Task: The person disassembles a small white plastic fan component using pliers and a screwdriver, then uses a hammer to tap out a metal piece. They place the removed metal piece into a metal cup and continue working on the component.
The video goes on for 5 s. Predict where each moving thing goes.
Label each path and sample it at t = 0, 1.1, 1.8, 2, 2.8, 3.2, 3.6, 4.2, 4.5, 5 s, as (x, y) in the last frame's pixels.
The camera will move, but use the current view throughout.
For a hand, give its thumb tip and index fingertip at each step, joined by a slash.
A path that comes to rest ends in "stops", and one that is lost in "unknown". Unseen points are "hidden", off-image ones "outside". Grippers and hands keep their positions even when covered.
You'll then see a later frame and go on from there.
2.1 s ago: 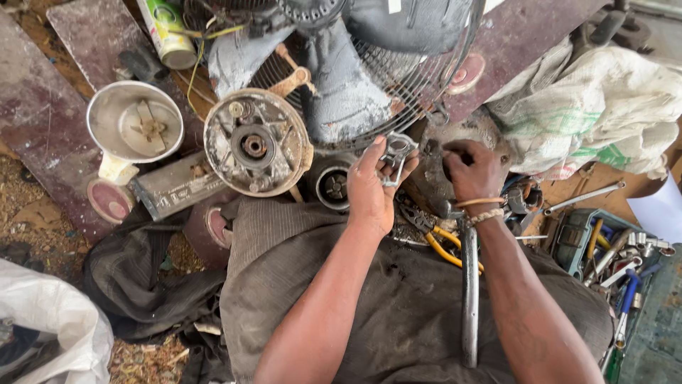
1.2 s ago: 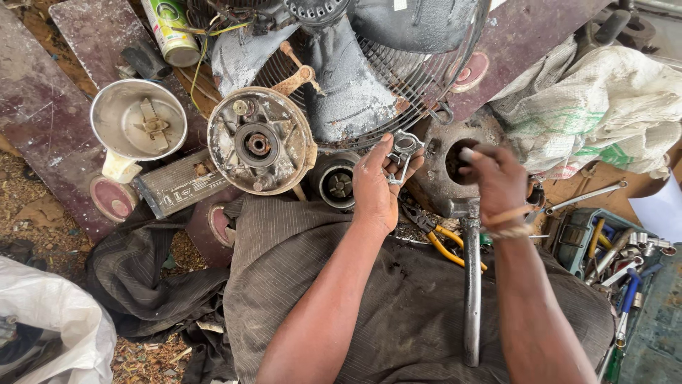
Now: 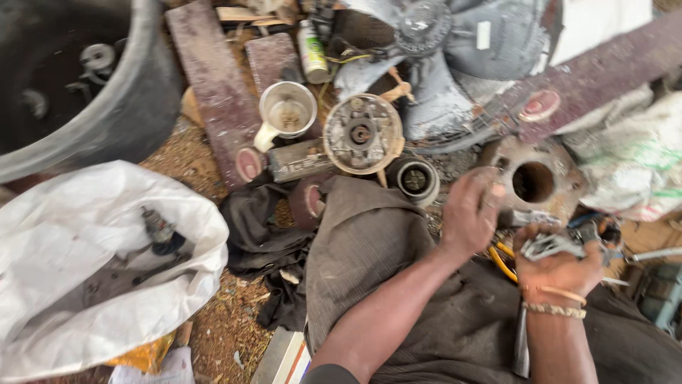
steel grinder jar with black base: (416, 180) (416, 180) (440, 184) (471, 181) (458, 180) (446, 181) (456, 191) (469, 214) (471, 215) (467, 223)
yellow-handled pliers: (501, 256) (501, 256) (501, 256) (501, 256) (497, 256) (616, 278) (629, 338) (507, 277) (508, 268) (493, 277)
left hand: (501, 196)/(498, 174) (496, 220)/(487, 213) (435, 197)/(429, 163) (446, 177)/(433, 152) (417, 164)/(430, 163) (411, 154)/(435, 154) (422, 158)/(443, 159) (449, 170)/(459, 175) (455, 172)/(461, 178) (458, 181)/(444, 198)
right hand: (595, 235)/(554, 215) (546, 273)/(546, 267) (498, 276)/(498, 264) (510, 271)/(501, 264) (517, 272)/(509, 254) (631, 297)/(621, 278) (610, 364)/(600, 295) (499, 296)/(498, 266) (502, 290)/(507, 263) (479, 290)/(488, 275)

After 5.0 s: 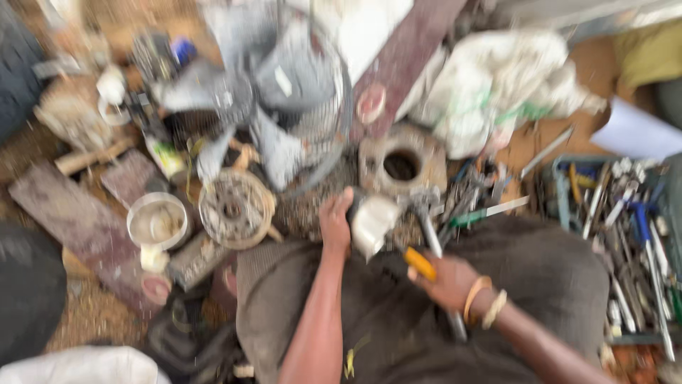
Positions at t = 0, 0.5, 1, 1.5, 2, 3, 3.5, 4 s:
steel grinder jar with black base: (372, 223) (378, 238) (363, 241) (343, 220) (365, 224) (369, 230) (360, 228) (349, 218)
yellow-handled pliers: (413, 258) (404, 285) (404, 309) (394, 273) (410, 287) stops
left hand: (346, 192)/(345, 212) (366, 202)/(359, 211) (340, 212)/(347, 209) (302, 200)/(319, 194) (335, 200)/(345, 198) (343, 203)/(352, 201) (326, 200)/(336, 199) (331, 194)/(342, 191)
right hand: (410, 275)/(417, 254) (395, 299)/(407, 279) (404, 295)/(376, 309) (385, 277)/(393, 252) (373, 237)/(380, 228) (379, 238)/(386, 231) (433, 250)/(424, 253) outside

